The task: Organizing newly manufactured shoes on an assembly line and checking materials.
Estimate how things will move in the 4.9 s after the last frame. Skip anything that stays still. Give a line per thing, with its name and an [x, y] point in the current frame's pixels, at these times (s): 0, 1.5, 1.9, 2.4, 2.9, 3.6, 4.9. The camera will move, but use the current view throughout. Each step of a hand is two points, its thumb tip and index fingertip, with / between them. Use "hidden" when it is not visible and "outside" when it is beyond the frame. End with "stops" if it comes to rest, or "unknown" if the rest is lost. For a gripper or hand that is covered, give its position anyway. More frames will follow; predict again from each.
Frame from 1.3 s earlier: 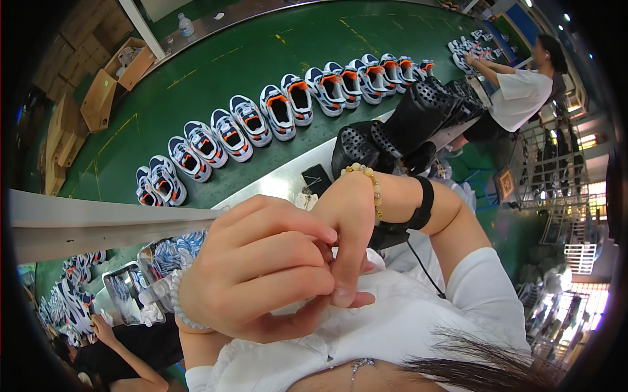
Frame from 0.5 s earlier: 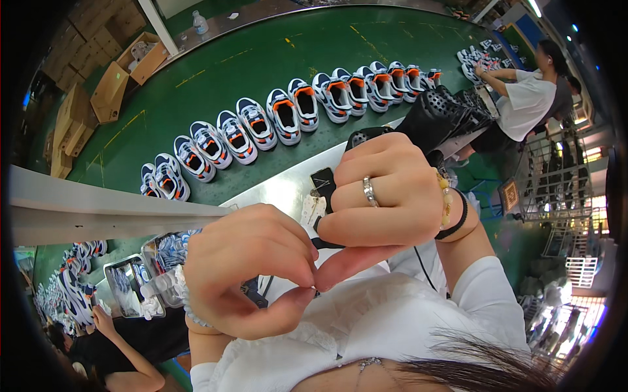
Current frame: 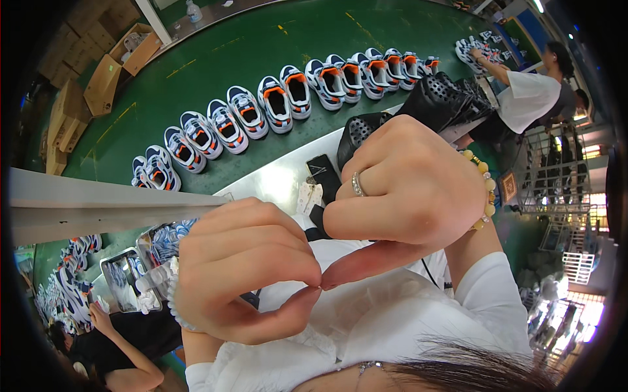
left hand: [297, 285]/[305, 277] [330, 234]/[339, 220] [344, 225]/[352, 210] [372, 232]/[379, 216] [376, 222]/[386, 209] [379, 207]/[394, 193] [442, 222]/[457, 209]
right hand: [334, 267]/[366, 221] [364, 217]/[405, 180] [382, 216]/[414, 178] [397, 215]/[425, 173] [405, 212]/[430, 168] [409, 197]/[436, 160] [443, 220]/[452, 157]

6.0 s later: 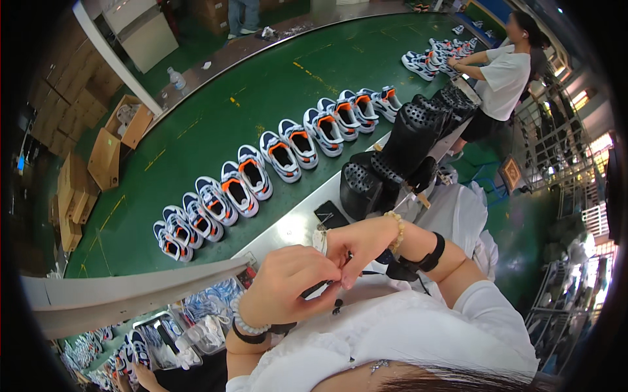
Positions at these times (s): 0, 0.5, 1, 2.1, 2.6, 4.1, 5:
white, navy and orange sneaker: [239, 189] [239, 189] [236, 189] [249, 199] [264, 192] [246, 207] [239, 202]
black perforated shoe insert: hidden hidden hidden [435, 88] [291, 192] hidden hidden
left hand: [334, 286]/[335, 279] [315, 266]/[317, 259] [248, 200]/[240, 182] [279, 205]/[272, 207] [253, 198]/[248, 202] [246, 203]/[236, 202] [271, 203]/[257, 187]
right hand: [337, 288]/[340, 286] [319, 267]/[338, 278] [392, 162]/[385, 171] [449, 103]/[453, 91] [293, 198]/[302, 188] [453, 92]/[453, 86] [474, 99]/[479, 90]

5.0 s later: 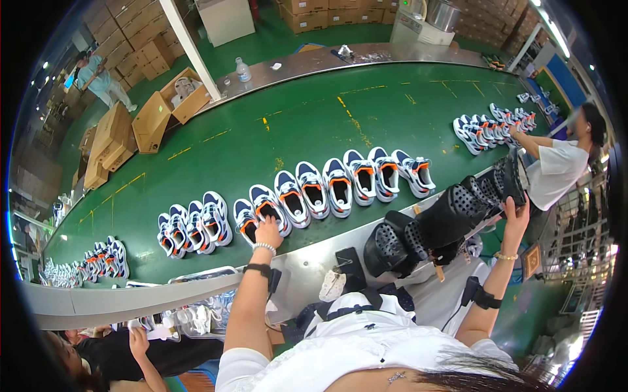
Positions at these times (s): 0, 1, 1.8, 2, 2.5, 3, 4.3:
white, navy and orange sneaker: [270, 210] [272, 221] [269, 210] [259, 219] stops
white, navy and orange sneaker: [292, 199] [292, 199] [292, 199] [287, 203] [301, 201] [300, 209] [305, 213]
left hand: [280, 236]/[272, 216] [283, 253]/[282, 241] [273, 234]/[262, 224] [298, 221]/[287, 208] [311, 213]/[306, 201] [320, 221]/[315, 220] [301, 207]/[297, 211]
right hand: [508, 198]/[517, 189] [281, 234]/[283, 229] [268, 241]/[259, 237] outside unknown

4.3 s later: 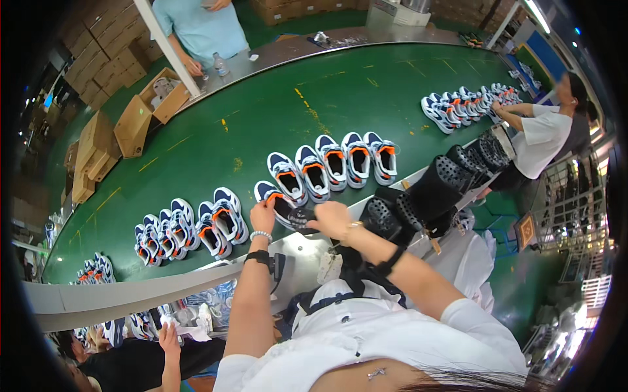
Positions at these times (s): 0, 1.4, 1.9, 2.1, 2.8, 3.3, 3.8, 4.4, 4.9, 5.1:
white, navy and orange sneaker: [278, 205] [278, 209] [264, 204] stops
white, navy and orange sneaker: [287, 178] [287, 178] [287, 178] [285, 179] [282, 188] [288, 200] [290, 201] [287, 196] [287, 199] [280, 199]
black perforated shoe insert: hidden hidden hidden hidden hidden [471, 161] [460, 134] hidden hidden hidden
left hand: [273, 199]/[269, 204] [279, 230]/[274, 212] [253, 208]/[248, 200] [288, 192]/[284, 186] [314, 204]/[294, 196] [309, 218]/[302, 214] [313, 219]/[304, 215] [300, 223]/[297, 217] [294, 226]/[292, 222] [280, 211]/[275, 204]
right hand: [311, 224]/[323, 216] [357, 225]/[344, 217] [475, 202]/[467, 204] [506, 189]/[500, 187] [490, 174]/[489, 169] [476, 178]/[482, 164] [455, 154]/[464, 142] [295, 210]/[298, 206] [291, 204]/[293, 207] [289, 209]/[294, 210]

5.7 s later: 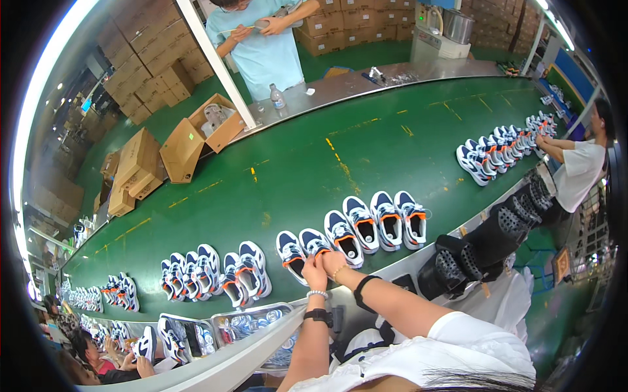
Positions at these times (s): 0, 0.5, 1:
left hand: [320, 254]/[315, 255] [320, 264]/[314, 257] [342, 276]/[334, 265]
right hand: [322, 259]/[326, 263] [366, 292]/[365, 292] [425, 299]/[423, 301]

